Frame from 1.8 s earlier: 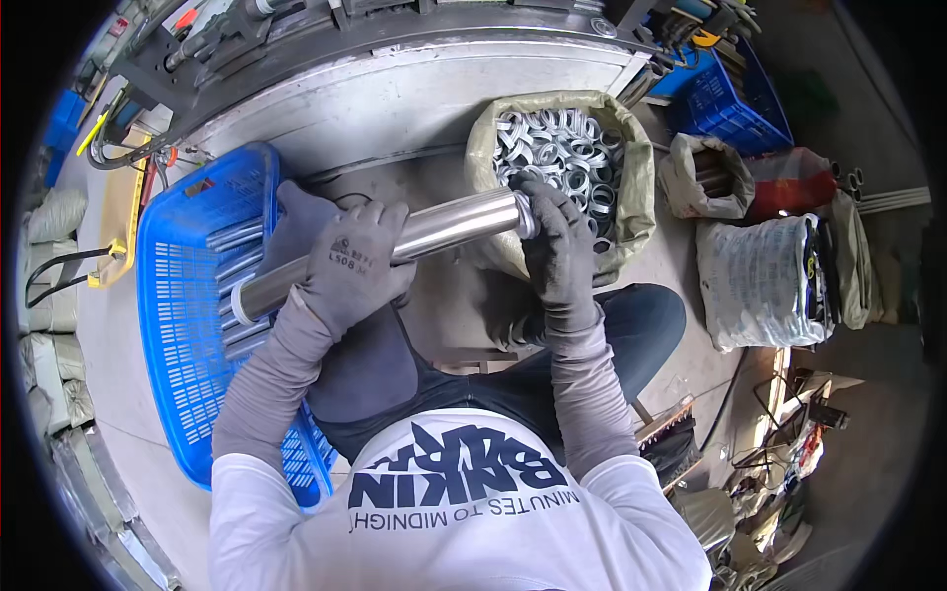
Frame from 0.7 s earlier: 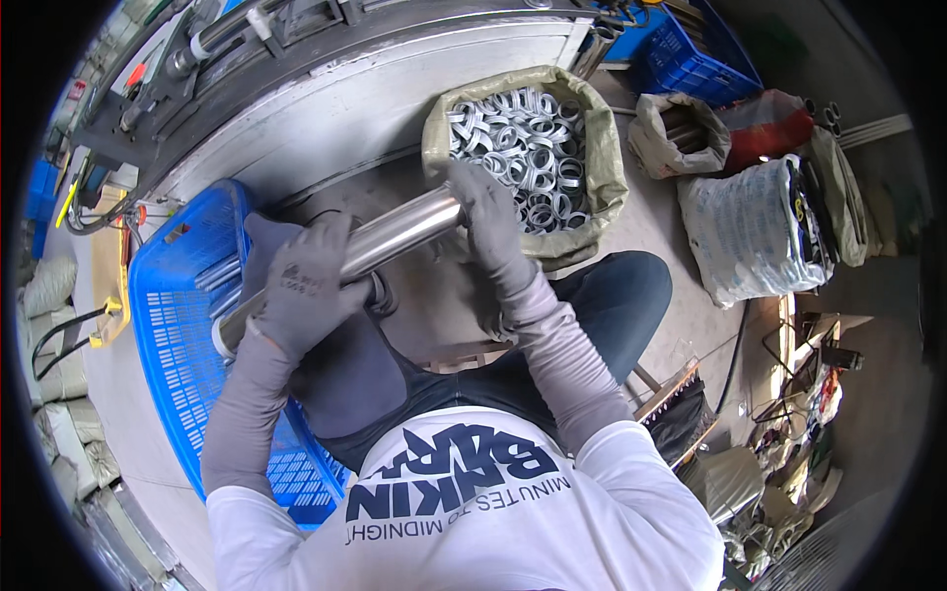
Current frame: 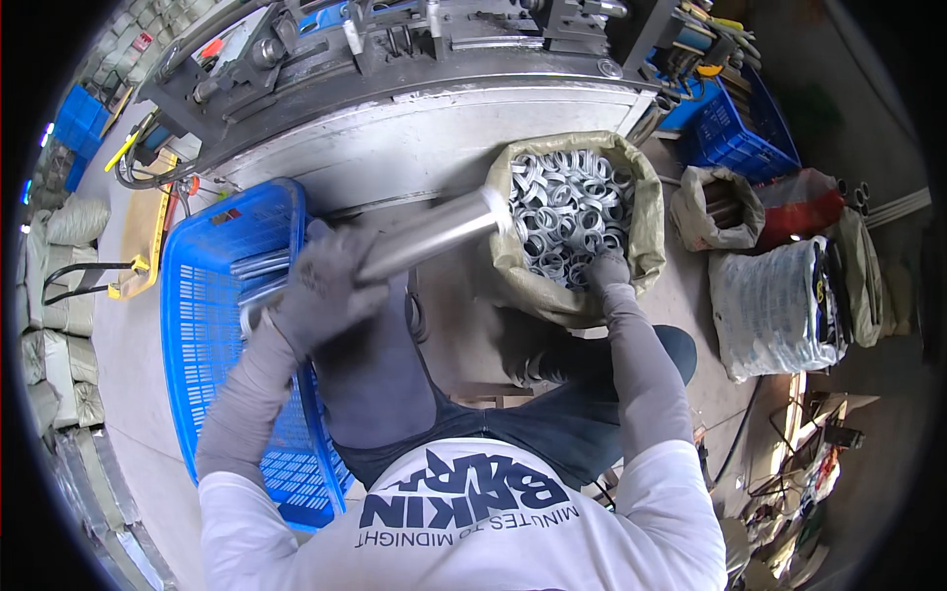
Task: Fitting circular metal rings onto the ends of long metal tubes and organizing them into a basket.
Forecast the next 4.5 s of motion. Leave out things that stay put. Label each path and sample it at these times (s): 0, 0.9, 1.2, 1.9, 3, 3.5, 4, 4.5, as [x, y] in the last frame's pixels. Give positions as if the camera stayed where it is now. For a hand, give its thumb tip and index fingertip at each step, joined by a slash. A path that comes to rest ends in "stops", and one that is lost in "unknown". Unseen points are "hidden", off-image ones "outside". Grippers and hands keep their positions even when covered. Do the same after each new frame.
shiny steel tube: [370, 260] [430, 5] [430, 5] [430, 5] [379, 282] [387, 227] [378, 181] [405, 280]
silver metal ring: [497, 210] outside stops
silver metal ring: hidden [585, 244] [578, 249] [520, 233] [505, 270] [541, 250] [428, 279] [274, 324]
left hand: [379, 295]/[381, 240] [408, 23]/outside [268, 277]/[269, 267] [328, 369]/[327, 366] [441, 296]/[442, 255] [434, 308]/[432, 266] [397, 223]/[394, 177] [427, 297]/[426, 252]
right hand: [590, 257]/[597, 251] [588, 235]/[576, 228] [563, 265]/[568, 229] [529, 217]/[512, 210] [508, 244]/[489, 242] [545, 226]/[525, 224] [583, 227]/[599, 217] [540, 219]/[534, 215]

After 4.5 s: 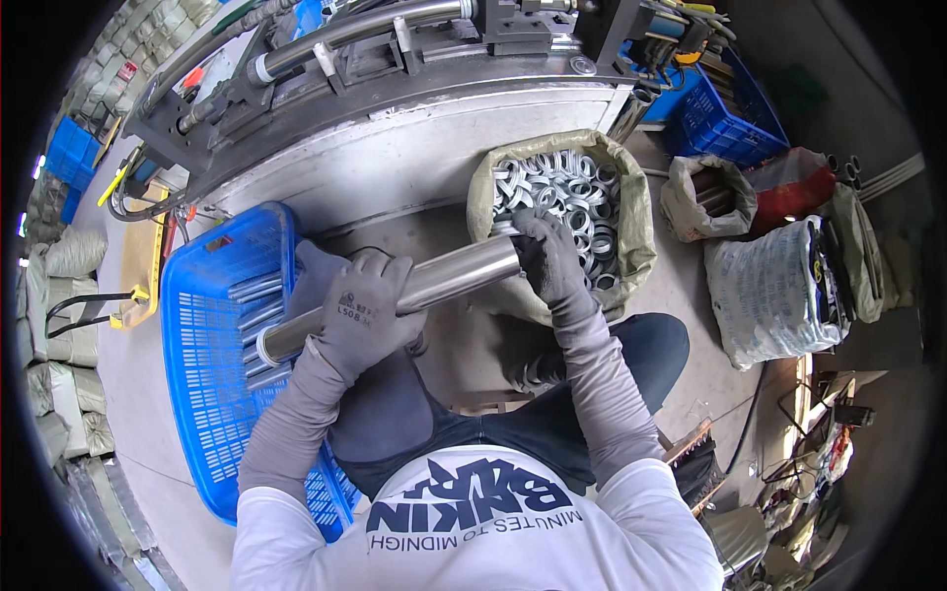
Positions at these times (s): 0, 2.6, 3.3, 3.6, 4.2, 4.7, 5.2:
shiny steel tube: [392, 295] [355, 16] [369, 28] stops
shiny steel tube: hidden hidden hidden [281, 373] [312, 379] [326, 329] [358, 316]
silver metal ring: [265, 349] [227, 76] hidden hidden hidden hidden hidden
silver metal ring: [522, 253] outside [478, 0] [478, 0] hidden hidden hidden
silver metal ring: hidden [581, 236] [594, 240] [583, 243] [499, 243] [463, 281] [465, 286]
left hand: [410, 311]/[404, 267] [360, 29]/outside [266, 181]/[265, 161] [302, 370]/[296, 357] [316, 374]/[310, 370] [390, 332]/[388, 280] [432, 325]/[430, 270]
right hand: [517, 223]/[511, 219] [568, 245]/[578, 218] [585, 248]/[590, 229] [578, 250]/[580, 232] [503, 218]/[485, 218] [470, 252]/[451, 258] [470, 265]/[451, 263]

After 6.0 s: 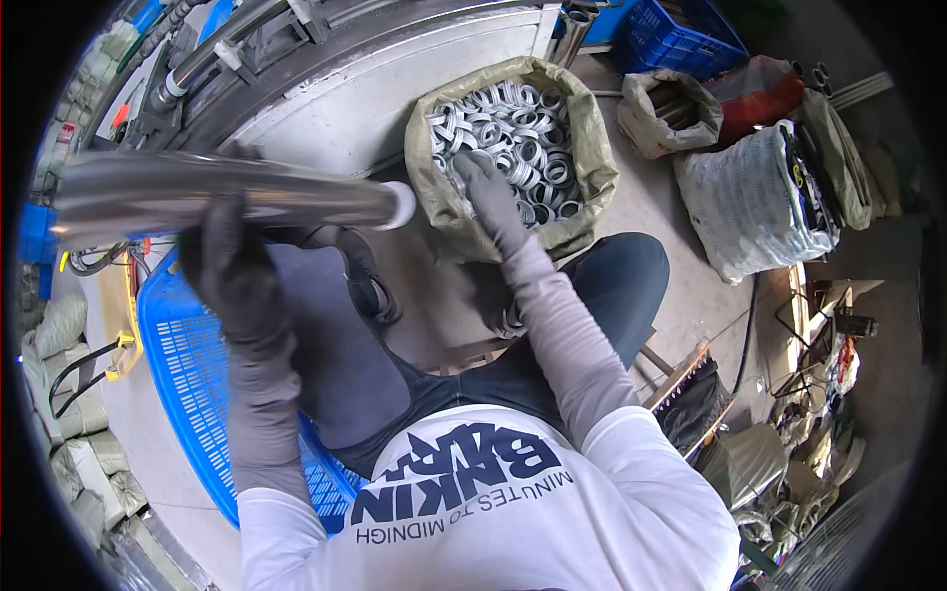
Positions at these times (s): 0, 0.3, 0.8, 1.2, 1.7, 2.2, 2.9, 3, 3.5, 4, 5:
shiny steel tube: [229, 195] [312, 227] [308, 276] [309, 278] [306, 278] [303, 273] [296, 268] [268, 218] [256, 5] [205, 62] [205, 62]
silver metal ring: [398, 205] [202, 331] [218, 358] [218, 354] [219, 350] [219, 366] [219, 361] [192, 317] [168, 87] hidden hidden
silver metal ring: hidden hidden hidden [439, 208] [423, 212] [402, 196] [409, 189] [392, 133] outside outside hidden
silver metal ring: hidden hidden hidden hidden hidden hidden hidden hidden [518, 147] [530, 162] [398, 200]
left hand: [251, 208]/[236, 177] [312, 252]/[298, 199] [343, 283]/[331, 229] [350, 283]/[336, 228] [355, 281]/[340, 228] [319, 295]/[302, 242] [322, 279]/[303, 227] [294, 241]/[274, 189] [270, 12]/outside [217, 190]/[212, 173] [257, 323]/[245, 319]
right hand: [465, 167]/[471, 163] [518, 206]/[526, 194] [517, 198]/[523, 200] [438, 203]/[417, 186] [423, 192]/[411, 188] [478, 162]/[489, 147] [510, 189]/[520, 191] [507, 166]/[514, 173] [541, 137]/[519, 116] [541, 146]/[515, 134] [398, 173]/[377, 185]

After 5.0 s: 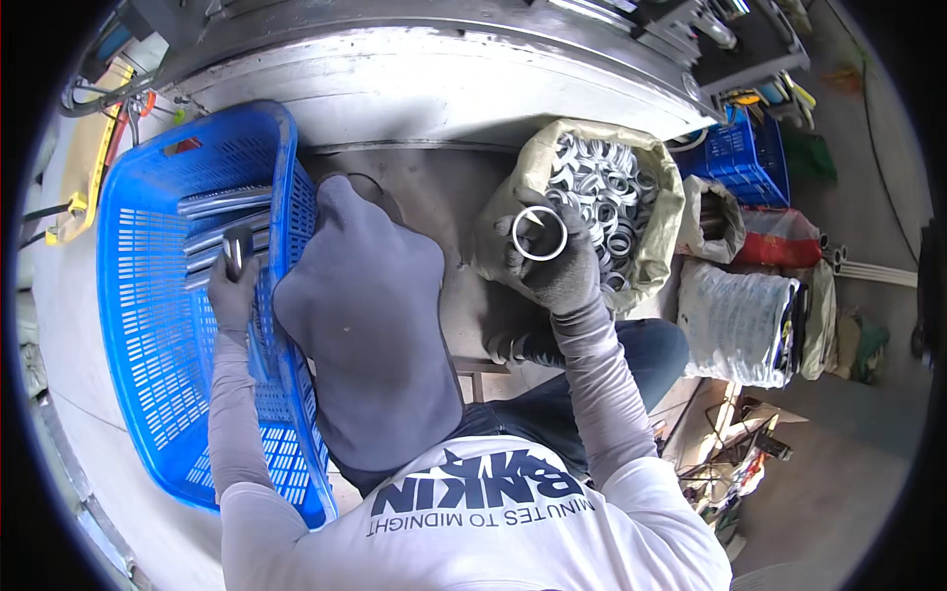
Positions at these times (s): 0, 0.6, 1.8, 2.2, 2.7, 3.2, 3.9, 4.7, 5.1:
shiny steel tube: [237, 254] [418, 318] [584, 263] [472, 291] [476, 302] [472, 296] [455, 283] [515, 76] outside
silver metal ring: [539, 233] [570, 310] hidden [353, 393] [353, 391] [363, 404] [340, 388] [241, 60] outside
silver metal ring: hidden hidden hidden [577, 215] [587, 269] [568, 262] [593, 258] [674, 142] outside
left hand: [255, 262]/[239, 251] [497, 314]/[508, 273] [519, 274]/[558, 204] [473, 309]/[493, 249] [480, 312]/[505, 253] [458, 315]/[486, 251] [426, 311]/[435, 252] [489, 97]/[532, 31] outside
right hand: [557, 210]/[518, 201] [561, 274]/[524, 255] [548, 218]/[557, 220] [582, 221]/[573, 213] [599, 263]/[582, 242] [593, 241]/[576, 222] [577, 230]/[581, 214] [663, 252]/[651, 225] [620, 260]/[643, 227]

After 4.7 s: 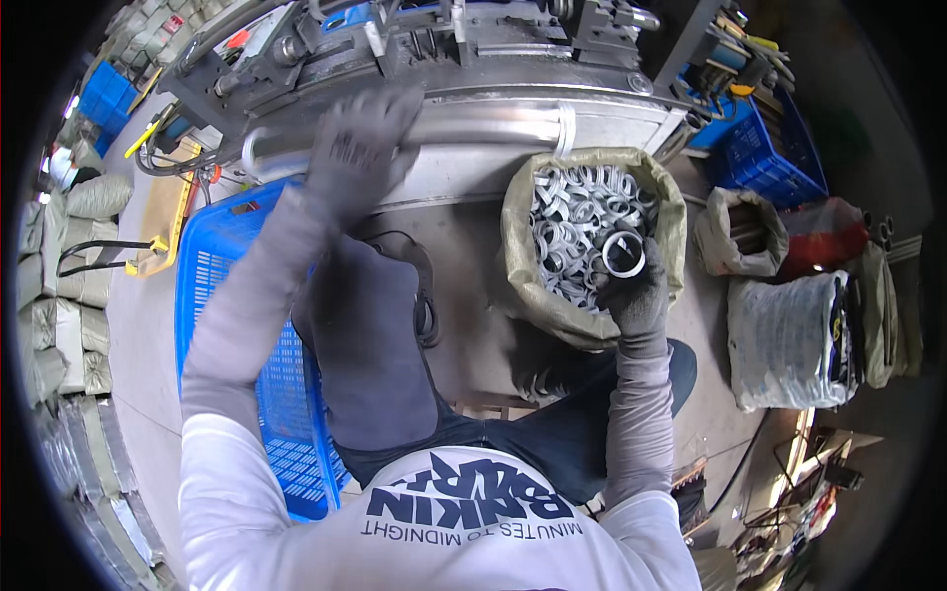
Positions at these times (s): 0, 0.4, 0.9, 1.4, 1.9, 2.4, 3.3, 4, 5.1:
shiny steel tube: [407, 127] outside outside stops
shiny steel tube: hidden hidden hidden [290, 315] [332, 335] [309, 311] [370, 312] [373, 163] [393, 291]
silver metal ring: [252, 152] [288, 37] hidden hidden hidden [314, 39] stops
silver metal ring: [565, 130] outside [539, 3] [539, 3] [539, 3] [539, 3] [539, 3] [539, 3] hidden
silver metal ring: [623, 254] [616, 258] [621, 260] [588, 256] [534, 258] [522, 274] [483, 294] [508, 236] [274, 347]
left hand: [408, 146]/[417, 91] [424, 11]/outside [352, 106]/[361, 84] [325, 318]/[321, 306] [338, 338]/[332, 333] [372, 306]/[369, 247] [456, 322]/[466, 273] [371, 183]/[376, 153] [414, 308]/[413, 252]
right hand: [633, 251]/[621, 228] [596, 270]/[615, 232] [608, 274]/[619, 232] [580, 275]/[584, 233] [540, 245]/[532, 231] [525, 252]/[506, 239] [491, 275]/[478, 267] [545, 212]/[546, 205] [572, 259]/[586, 252]

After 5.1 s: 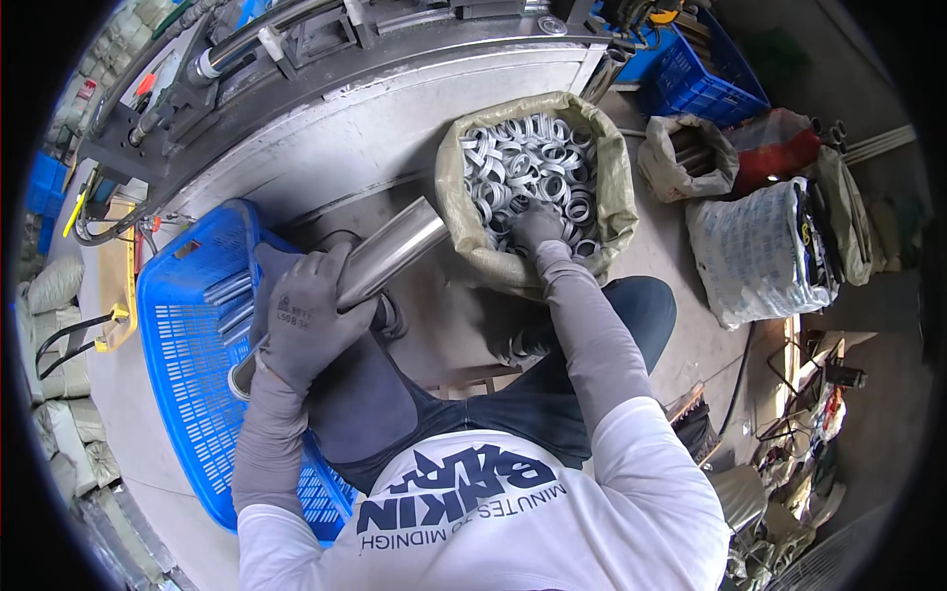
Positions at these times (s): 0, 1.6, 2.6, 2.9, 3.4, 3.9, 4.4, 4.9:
shiny steel tube: [337, 293] [355, 294] [328, 222] [312, 24] outside [310, 10] outside outside
silver metal ring: [238, 383] [236, 367] [200, 301] [180, 104] [203, 56] [201, 68] hidden hidden
silver metal ring: hidden [479, 239] [449, 161] outside outside outside outside outside
silver metal ring: hidden hidden hidden hidden hidden [547, 221] [548, 220] [499, 248]
left hand: [363, 304]/[348, 248] [379, 310]/[368, 254] [320, 267]/[319, 203] [328, 34]/outside outside [332, 11]/outside [215, 280]/[207, 269] [280, 315]/[280, 303]
right hand: [518, 216]/[530, 207] [448, 241]/[460, 196] [529, 217]/[551, 205] [546, 233]/[552, 219] [549, 215]/[546, 213] [549, 210]/[541, 204] [568, 187]/[530, 185] [496, 241]/[493, 218]

